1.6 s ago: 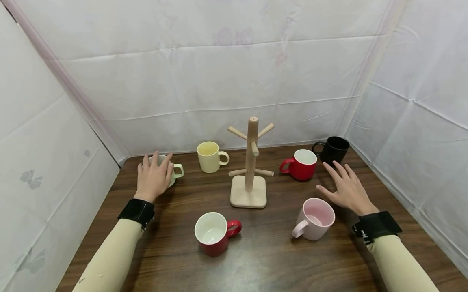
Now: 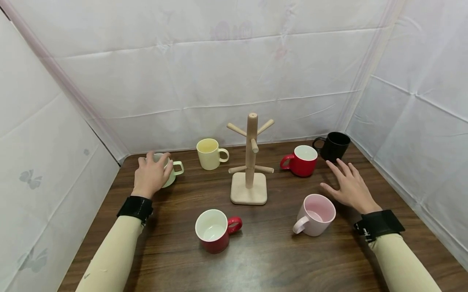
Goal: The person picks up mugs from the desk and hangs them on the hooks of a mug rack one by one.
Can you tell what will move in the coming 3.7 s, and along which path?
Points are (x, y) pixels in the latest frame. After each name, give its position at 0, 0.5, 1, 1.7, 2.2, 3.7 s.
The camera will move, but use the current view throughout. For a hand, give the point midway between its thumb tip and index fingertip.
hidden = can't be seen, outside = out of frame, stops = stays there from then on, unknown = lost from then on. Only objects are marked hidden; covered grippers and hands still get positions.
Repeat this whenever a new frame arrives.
light green ribbed mug: (165, 170) (165, 170) (165, 170) (166, 171) (175, 171) (205, 174)
left hand: (163, 158) (163, 159) (162, 159) (158, 157) (162, 154) (187, 151)

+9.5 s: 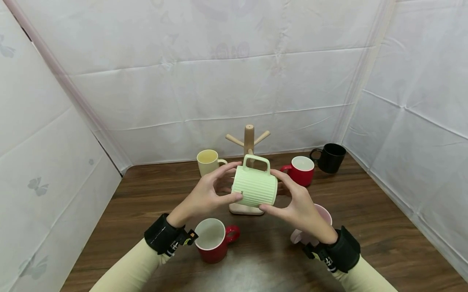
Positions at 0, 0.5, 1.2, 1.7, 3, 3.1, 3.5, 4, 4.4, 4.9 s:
light green ribbed mug: (254, 184) (255, 182) (255, 181) (254, 179) (248, 176) stops
left hand: (235, 180) (236, 178) (236, 176) (235, 173) (232, 169) stops
right hand: (260, 190) (260, 188) (260, 187) (259, 184) (255, 181) stops

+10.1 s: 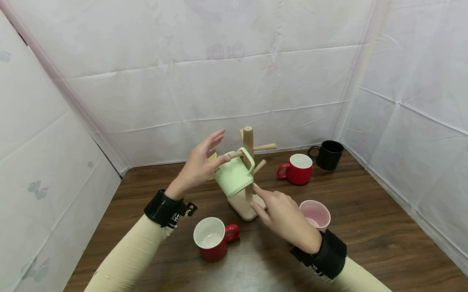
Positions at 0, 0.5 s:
right hand: (245, 196) (239, 203)

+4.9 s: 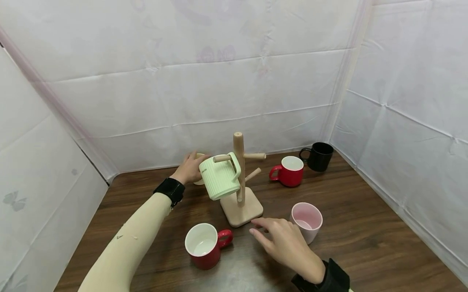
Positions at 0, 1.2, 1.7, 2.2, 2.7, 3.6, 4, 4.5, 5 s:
pale yellow mug: (200, 170) (200, 170) (198, 173) (196, 172) (191, 165) (176, 150) (175, 144) (176, 138) (182, 141)
left hand: (203, 164) (201, 163) (200, 165) (194, 163) (185, 157) (159, 143) (152, 137) (150, 132) (154, 133)
right hand: (244, 228) (246, 228) (245, 229) (246, 230) (246, 231) (246, 231) (247, 230) (251, 216) (258, 206)

